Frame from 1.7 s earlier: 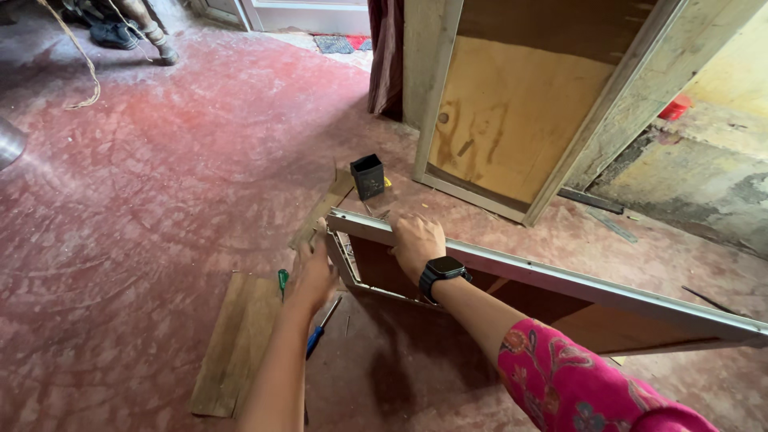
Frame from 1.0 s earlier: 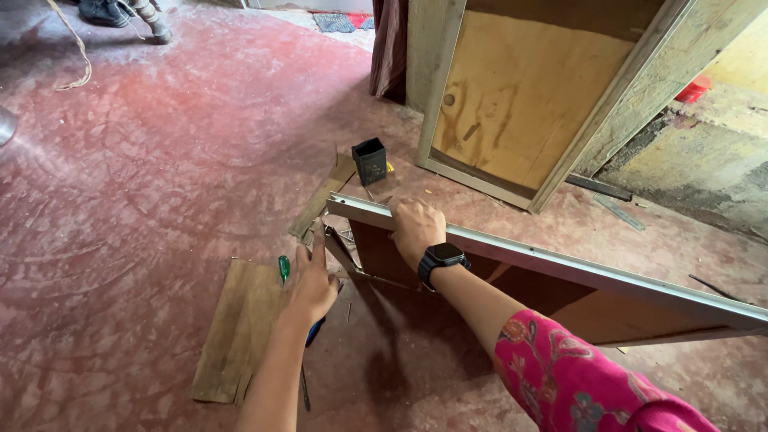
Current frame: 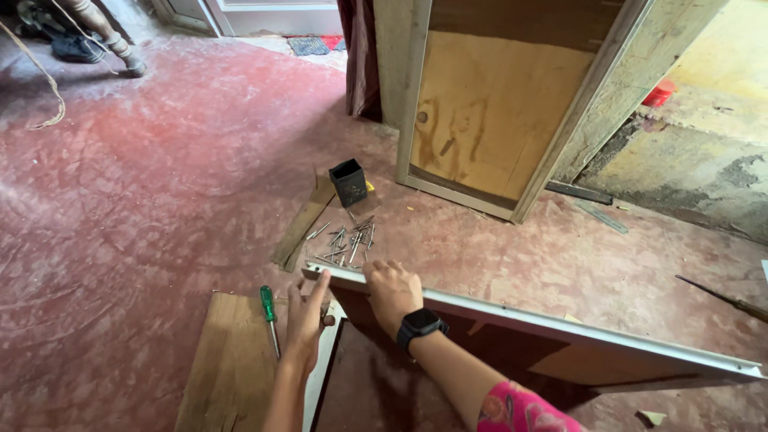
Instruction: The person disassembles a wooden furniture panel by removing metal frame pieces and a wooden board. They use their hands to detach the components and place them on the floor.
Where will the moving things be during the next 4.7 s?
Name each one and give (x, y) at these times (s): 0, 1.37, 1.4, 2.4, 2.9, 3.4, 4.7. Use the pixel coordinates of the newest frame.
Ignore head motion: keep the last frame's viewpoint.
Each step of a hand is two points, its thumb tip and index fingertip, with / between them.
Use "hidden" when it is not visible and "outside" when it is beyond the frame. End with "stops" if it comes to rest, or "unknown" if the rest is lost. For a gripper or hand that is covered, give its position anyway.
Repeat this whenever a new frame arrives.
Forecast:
two-tone plywood panel with metal edging: (504, 342) (517, 345) (518, 346) (480, 344) (489, 345) (509, 342) (462, 345)
left hand: (324, 278)/(308, 280) (352, 252)/(301, 243) (364, 245)/(320, 227) (548, 351)/(581, 350) (548, 344)/(577, 345) (546, 346)/(574, 349) (533, 331)/(539, 321)
right hand: (374, 297)/(372, 281) (645, 380)/(660, 363) (646, 381)/(661, 364) (703, 382)/(662, 364) (671, 387)/(687, 359) (678, 385)/(676, 367) (657, 371)/(719, 328)

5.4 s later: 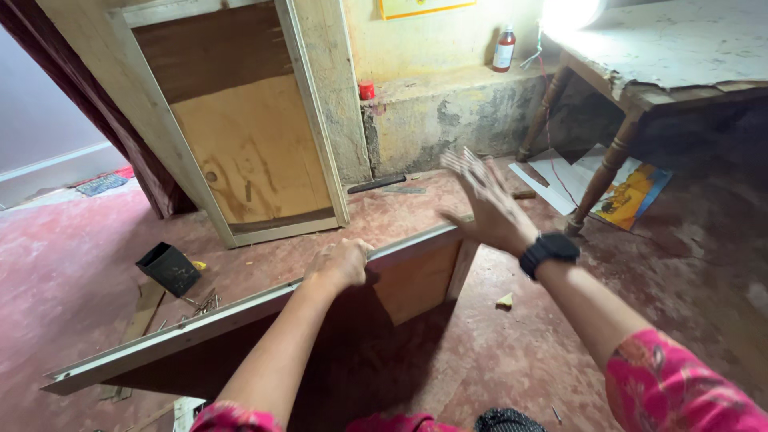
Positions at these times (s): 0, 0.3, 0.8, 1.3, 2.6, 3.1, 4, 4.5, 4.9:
two-tone plywood panel with metal edging: (306, 318) (298, 324) (316, 331) (315, 322) (315, 315) (311, 312) (310, 324) (314, 326) (311, 332)
left hand: (355, 271)/(365, 265) (351, 271)/(364, 270) (377, 268)/(371, 260) (251, 212)/(242, 199) (229, 265)/(207, 257) (231, 261)/(221, 307) (235, 268)/(223, 300) (236, 275)/(222, 309) (233, 274)/(221, 316)
right hand: (438, 210)/(447, 151) (410, 205)/(420, 200) (380, 211)/(402, 231) (387, 219)/(402, 233) (386, 215)/(405, 234) (388, 216)/(406, 235) (317, 297)/(321, 255) (340, 302)/(338, 280) (339, 302)/(336, 283)

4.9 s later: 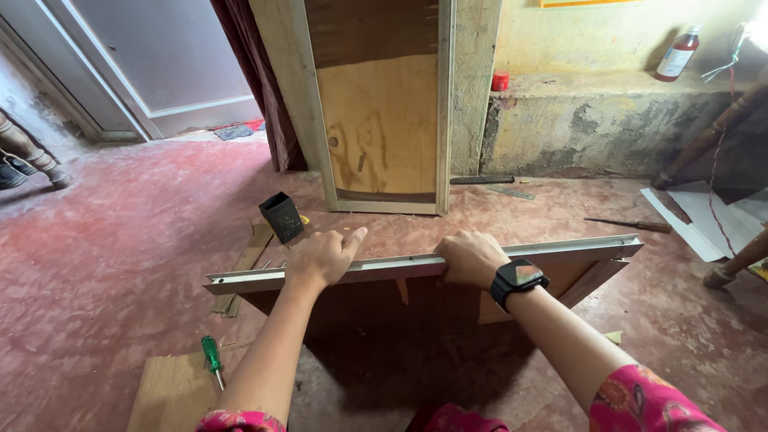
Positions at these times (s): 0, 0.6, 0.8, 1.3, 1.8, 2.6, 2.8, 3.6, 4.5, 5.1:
two-tone plywood panel with metal edging: (414, 300) (418, 298) (416, 297) (443, 284) (505, 235) (655, 215) (648, 220) (620, 290) (534, 355) (532, 347)
left hand: (363, 228)/(340, 263) (364, 226)/(344, 259) (362, 225)/(345, 260) (279, 208)/(290, 217) (379, 291)/(370, 294) (543, 358)/(519, 327) (548, 365)/(525, 336) (463, 398)/(456, 396) (406, 419)/outside (413, 375)/(404, 386)
right hand: (443, 280)/(442, 263) (444, 281)/(446, 263) (444, 279)/(445, 262) (473, 267)/(478, 254) (566, 232)/(581, 221) (742, 231)/(748, 227) (753, 238)/(760, 229) (716, 314)/(701, 312) (608, 365)/(636, 365) outside

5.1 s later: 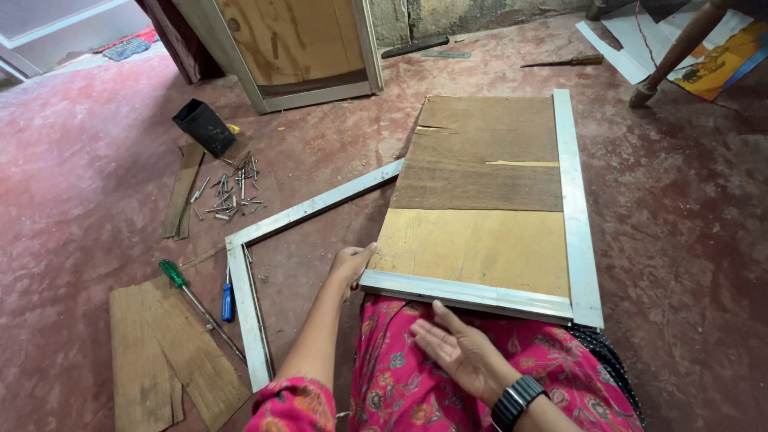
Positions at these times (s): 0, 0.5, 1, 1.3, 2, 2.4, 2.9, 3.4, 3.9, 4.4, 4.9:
two-tone plywood panel with metal edging: (480, 192) (480, 192) (479, 192) (476, 195) (478, 201) (477, 199) (474, 192) (474, 195) (478, 186) (472, 187) (467, 178)
left hand: (376, 246)/(370, 259) (380, 240)/(381, 259) (382, 237)/(378, 256) (381, 260)/(372, 278) (373, 225)/(377, 242) (387, 214)/(389, 213) (387, 212)/(381, 209) (387, 216)/(380, 213) (377, 235)/(387, 253) (372, 245)/(381, 258) (346, 264)/(368, 266)
right hand: (440, 305)/(431, 316) (461, 290)/(458, 290) (467, 285)/(461, 284) (473, 284)/(473, 286) (585, 228)/(600, 226) (570, 219)/(562, 215) (559, 219)/(557, 216) (539, 233)/(555, 211) (559, 242)/(563, 251) (555, 243)/(554, 258) (560, 224)/(559, 244)

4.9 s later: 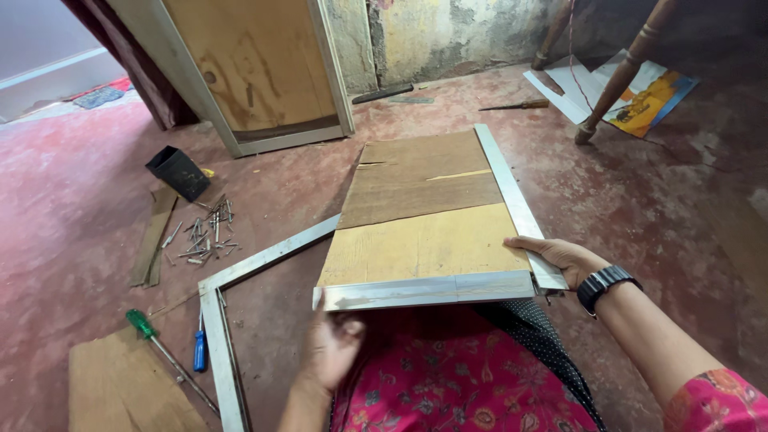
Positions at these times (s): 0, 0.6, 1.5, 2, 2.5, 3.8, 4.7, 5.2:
two-tone plywood panel with metal edging: (428, 206) (433, 214) (431, 216) (430, 219) (428, 222) (437, 193) (423, 195) (425, 221)
left hand: (318, 289)/(339, 291) (390, 287)/(399, 305) (390, 293)/(399, 315) (388, 295)/(397, 319) (402, 313)/(420, 331) (315, 251)/(304, 270) (321, 291)/(307, 303) (331, 300)/(328, 310)
right hand: (511, 243)/(514, 261) (503, 256)/(506, 269) (494, 269)/(497, 282) (490, 275)/(493, 287) (486, 282)/(489, 286) (487, 259)/(484, 264) (492, 255)/(493, 260) (486, 277)/(493, 282)

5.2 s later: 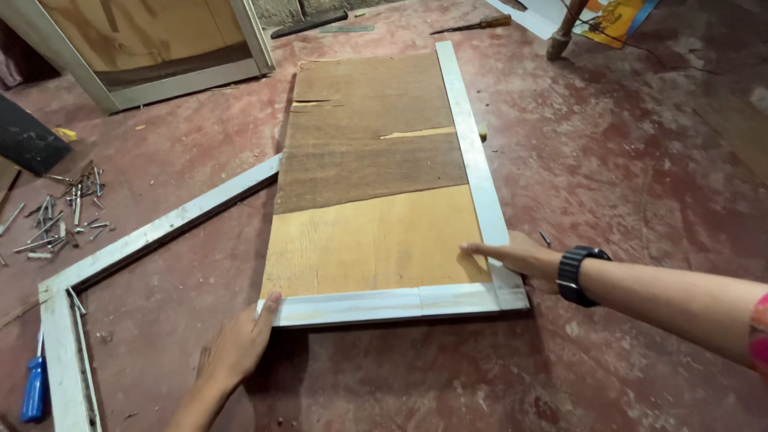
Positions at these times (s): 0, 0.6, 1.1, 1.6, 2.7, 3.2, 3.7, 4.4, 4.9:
two-tone plywood panel with metal edging: (384, 180) (382, 188) (383, 189) (397, 185) (426, 179) (393, 182) (418, 178) (413, 187) (404, 184)
L-shaped metal frame piece: (130, 244) (130, 244) (130, 244) (130, 244) (130, 244) (64, 254) (51, 273) (159, 278) (152, 265)
left hand: (272, 298)/(273, 310) (285, 279)/(266, 268) (284, 271)/(274, 256) (310, 271)/(306, 259) (159, 320)/(87, 325) (73, 380)/(52, 414) (60, 415)/outside (321, 343)/(301, 371) (203, 314)/(166, 314)
right hand: (467, 246)/(474, 250) (479, 257)/(504, 262) (480, 258)/(501, 235) (493, 231)/(519, 217) (343, 287)/(344, 239) (375, 304)/(350, 257) (386, 301)/(365, 248) (374, 288)/(365, 255) (356, 290)/(346, 266)

